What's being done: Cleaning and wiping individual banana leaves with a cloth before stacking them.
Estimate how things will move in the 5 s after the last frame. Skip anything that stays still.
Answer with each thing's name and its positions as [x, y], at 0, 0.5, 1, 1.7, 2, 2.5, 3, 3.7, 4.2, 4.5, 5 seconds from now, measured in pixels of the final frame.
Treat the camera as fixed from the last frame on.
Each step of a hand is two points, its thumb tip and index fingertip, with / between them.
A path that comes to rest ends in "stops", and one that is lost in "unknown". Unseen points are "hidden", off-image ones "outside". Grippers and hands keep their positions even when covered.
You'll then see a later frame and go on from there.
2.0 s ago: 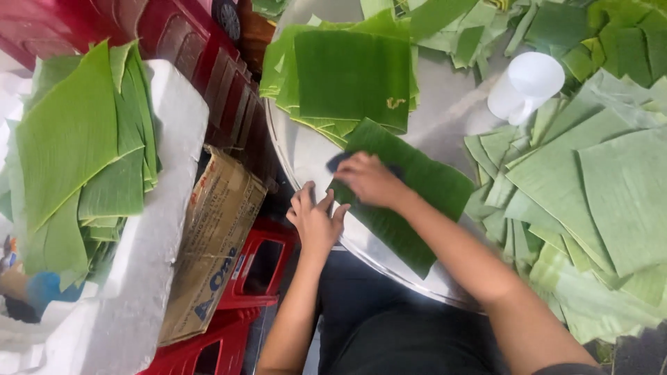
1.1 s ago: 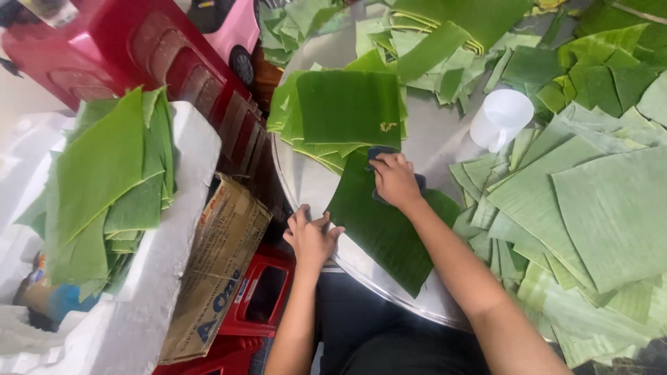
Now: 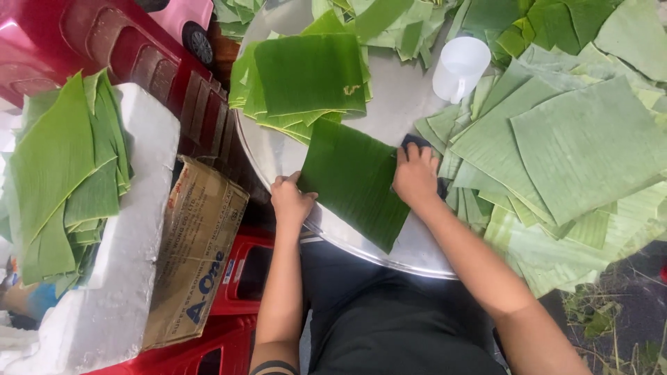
dark blue cloth: [422, 161] [405, 152] [424, 246] [505, 307] [500, 305] [462, 275] [475, 277] [327, 203] [319, 180] [325, 175] [318, 188]
cut banana leaf piece: [354, 182] [359, 186] [328, 84] [301, 83] stops
cut banana leaf piece: [588, 148] [588, 148] [588, 148] [588, 148] [544, 157] [401, 202] [395, 198] [368, 193] [369, 192] [366, 191] [375, 192]
cut banana leaf piece: [500, 146] [500, 146] [500, 146] [500, 146] [469, 145] [349, 182] [427, 201] stops
left hand: [314, 197]/[297, 175] [307, 182]/[304, 177] [266, 89]/[256, 76] [454, 151]/[462, 149] [414, 155]/[422, 158] [317, 218]/[325, 214] [357, 265]/[363, 261] [302, 200]/[298, 190] [292, 180]/[279, 161] [319, 186]/[302, 161] [327, 204]/[277, 161]
right hand: [401, 170]/[397, 152] [396, 156]/[391, 143] [430, 226]/[418, 218] [515, 286]/[499, 275] [511, 287]/[498, 274] [470, 257]/[461, 246] [485, 258]/[476, 246] [330, 196]/[315, 188] [316, 172]/[308, 162] [315, 168]/[315, 154] [303, 188]/[301, 179]

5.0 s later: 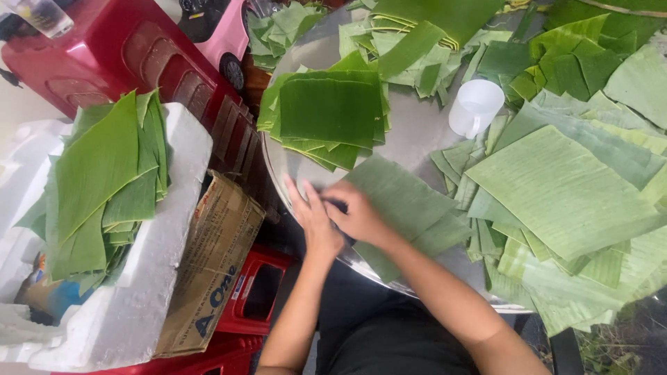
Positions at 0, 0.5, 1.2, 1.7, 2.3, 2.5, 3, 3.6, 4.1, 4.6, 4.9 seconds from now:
dark blue cloth: [340, 206] [344, 203] [349, 211] [413, 247] [329, 203] [376, 163] [360, 180] [390, 178] [398, 201] [391, 220] [434, 215]
cut banana leaf piece: [394, 214] [382, 214] [384, 213] [384, 214] [389, 217] [380, 222] [383, 217] [382, 219] [383, 216] [384, 214] [376, 214]
left hand: [346, 223]/[305, 178] [305, 218]/[306, 207] [313, 220]/[316, 213] [317, 221]/[316, 211] [327, 229]/[330, 221] [327, 229]/[331, 222] [324, 229]/[330, 223] [324, 229]/[331, 224] [322, 229]/[331, 224] [323, 230]/[332, 223] [332, 228]/[335, 221]
right hand: [326, 205]/[325, 196] [334, 189]/[331, 187] [344, 225]/[333, 220] [407, 265]/[400, 260] [340, 213]/[327, 207] [379, 177]/[366, 169] [359, 195]/[348, 182] [379, 188]/[369, 177] [387, 217]/[376, 199] [384, 236]/[370, 217] [440, 209]/[431, 197]

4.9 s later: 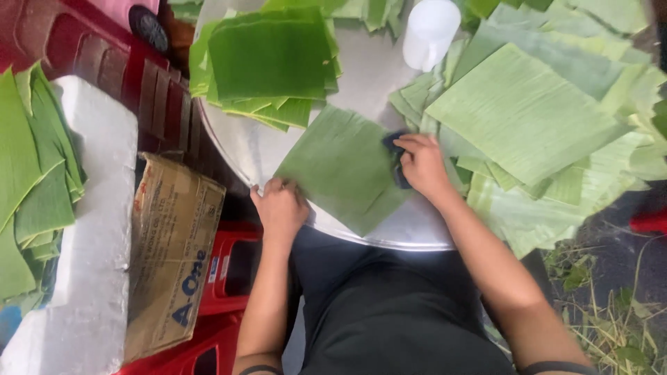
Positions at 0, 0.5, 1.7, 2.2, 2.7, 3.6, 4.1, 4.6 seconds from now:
dark blue cloth: [401, 159] [440, 179] [386, 63] [332, 157] [354, 96] [282, 161] [293, 162] [319, 189]
cut banana leaf piece: [342, 169] [343, 163] [340, 162] [346, 161] [336, 157] [349, 162] [346, 160] [340, 159]
left hand: [297, 192]/[299, 184] [356, 206]/[355, 199] [353, 217]/[358, 208] [356, 213]/[358, 208] [349, 211]/[352, 205] [277, 170]/[284, 161] [281, 166]/[285, 161] [285, 166]/[288, 162]
right hand: [407, 153]/[396, 141] [454, 152]/[441, 146] [396, 75]/[409, 60] [327, 176]/[321, 162] [355, 98]/[353, 92] [293, 166]/[286, 154] [301, 182]/[295, 165] [329, 204]/[320, 192]

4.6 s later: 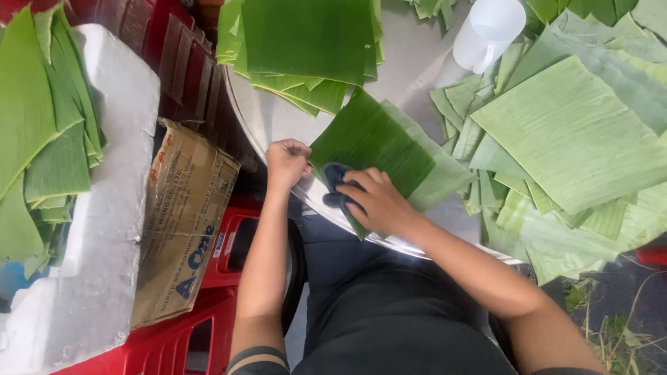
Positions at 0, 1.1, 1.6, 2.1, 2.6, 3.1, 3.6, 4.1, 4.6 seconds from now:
dark blue cloth: [342, 187] [444, 114] [433, 148] [395, 150] [297, 146] [358, 201] [301, 141] [345, 126] [385, 120]
cut banana leaf piece: [370, 159] [351, 110] [293, 26] stops
cut banana leaf piece: [436, 170] [436, 170] [436, 170] [390, 139] [385, 159] [379, 157] [385, 156] [375, 160] [367, 163]
left hand: [307, 156]/[311, 152] [291, 95]/[300, 100] [250, 61]/[250, 63] [316, 163]/[317, 162] [297, 175]/[297, 172] [303, 171]/[301, 163] [300, 178]/[300, 167] [290, 180]/[300, 167] [292, 172]/[300, 165]
right hand: [351, 204]/[343, 191] [449, 106]/[446, 98] [439, 137]/[435, 133] [396, 147]/[391, 138] [300, 159]/[297, 149] [363, 217]/[355, 206] [306, 167]/[290, 146] [340, 126]/[333, 124] [381, 135]/[376, 123]

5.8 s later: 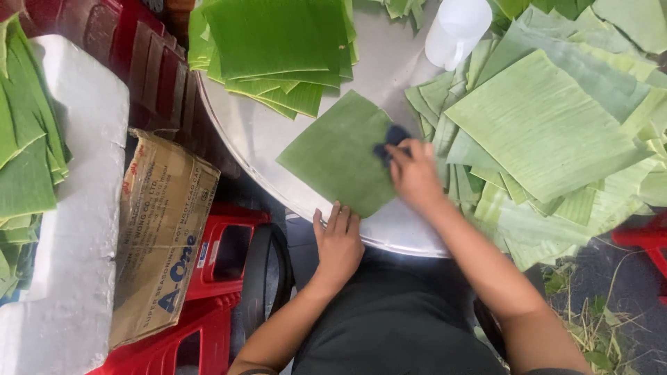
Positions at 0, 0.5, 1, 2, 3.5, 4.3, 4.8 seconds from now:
dark blue cloth: [395, 146] [448, 139] [377, 139] [382, 156] [386, 217] stops
cut banana leaf piece: [348, 154] [377, 171] [359, 181] [357, 174] [362, 174] stops
left hand: [351, 224]/[356, 215] [333, 210]/[345, 205] [291, 159]/[296, 158] [293, 166]/[293, 164] [296, 154]/[297, 155] [299, 158]/[300, 157] [283, 155]/[290, 152]
right hand: [392, 165]/[386, 150] [452, 126]/[449, 111] [390, 144]/[382, 131] [377, 177]/[371, 164] [389, 228]/[380, 218] stops

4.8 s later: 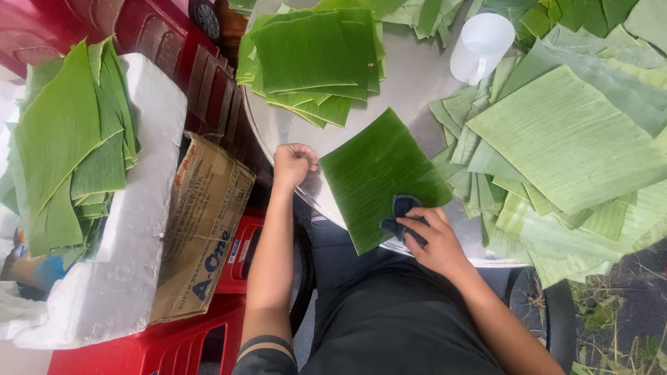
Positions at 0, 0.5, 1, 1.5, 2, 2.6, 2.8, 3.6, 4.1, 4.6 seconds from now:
dark blue cloth: [403, 218] [403, 218] [404, 217] [403, 220] [403, 221] [372, 220] [354, 198] [497, 166] [452, 238] [450, 235]
cut banana leaf piece: [382, 179] [385, 180] [386, 179] [381, 179] [379, 181] [379, 179] [382, 175] [349, 101] [342, 33] [343, 41]
left hand: [310, 159]/[316, 156] [331, 160]/[329, 157] [322, 151]/[323, 156] [280, 170]/[283, 170] [265, 358]/[249, 362] [357, 267]/[351, 249] [368, 253]/[365, 243] [279, 55]/[281, 56] [314, 71]/[299, 54] [469, 124]/[471, 130]
right hand: [408, 231]/[398, 219] [408, 230]/[398, 219] [407, 232]/[398, 221] [406, 232]/[396, 221] [403, 233]/[397, 219] [371, 225]/[360, 218] [360, 198]/[354, 191] [516, 127]/[507, 130] [443, 252]/[452, 222] [449, 240]/[454, 224]

